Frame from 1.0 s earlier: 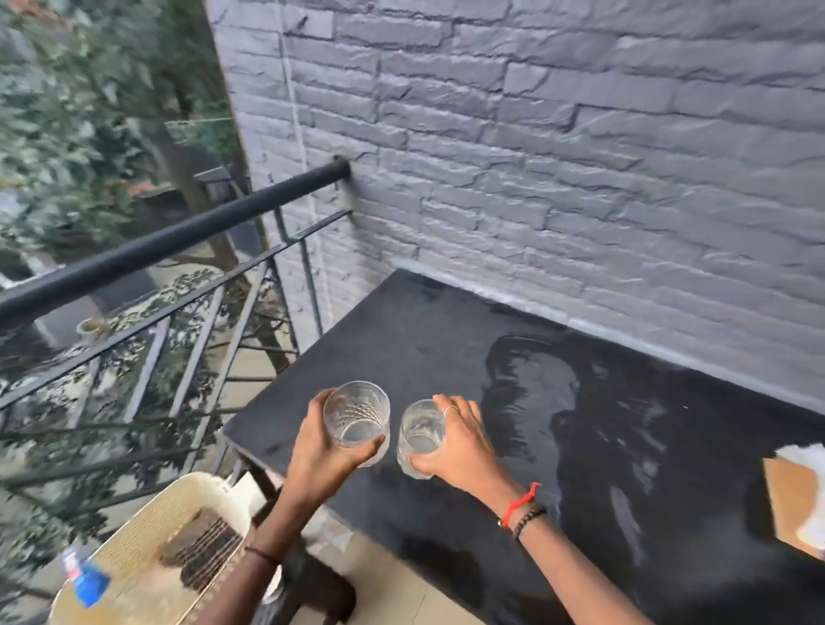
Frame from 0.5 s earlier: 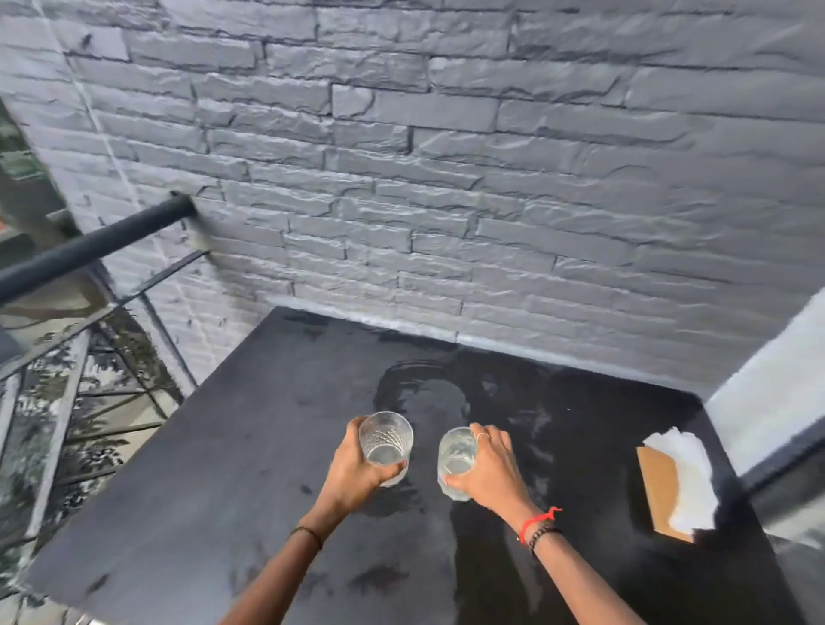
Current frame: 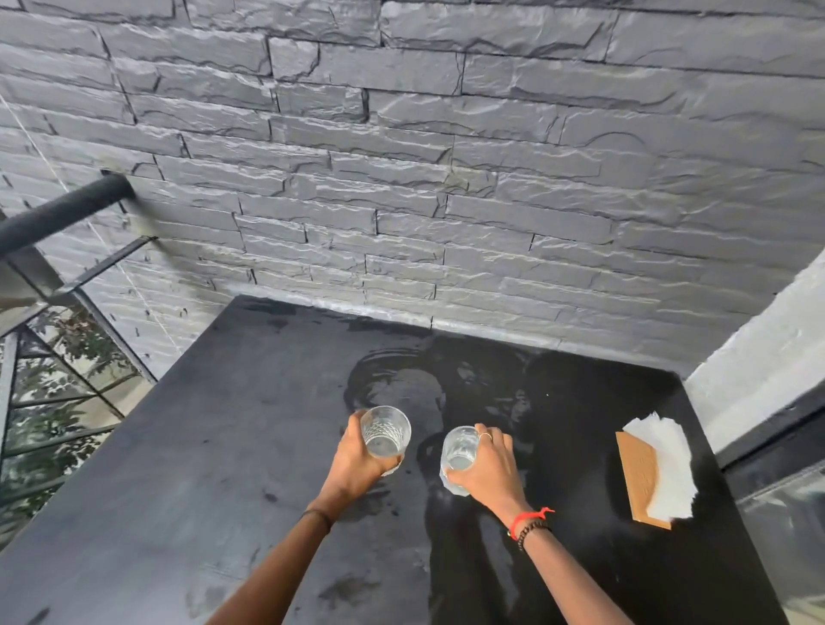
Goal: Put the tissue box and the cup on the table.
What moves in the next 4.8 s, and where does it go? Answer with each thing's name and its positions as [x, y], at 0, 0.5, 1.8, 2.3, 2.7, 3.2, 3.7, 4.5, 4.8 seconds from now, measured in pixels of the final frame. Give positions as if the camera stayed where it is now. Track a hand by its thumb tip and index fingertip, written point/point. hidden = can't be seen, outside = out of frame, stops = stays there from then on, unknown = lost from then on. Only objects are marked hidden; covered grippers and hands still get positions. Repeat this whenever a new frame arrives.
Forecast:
small white cup: hidden hidden outside outside outside outside outside [390, 530] [417, 525]
left hand: [406, 458]/[375, 417] [400, 457]/[368, 417] outside outside outside outside outside [365, 568]/[387, 520] [403, 569]/[411, 519]
right hand: [444, 465]/[479, 422] [455, 465]/[491, 424] outside outside outside outside outside [362, 552]/[402, 526] [391, 538]/[430, 523]

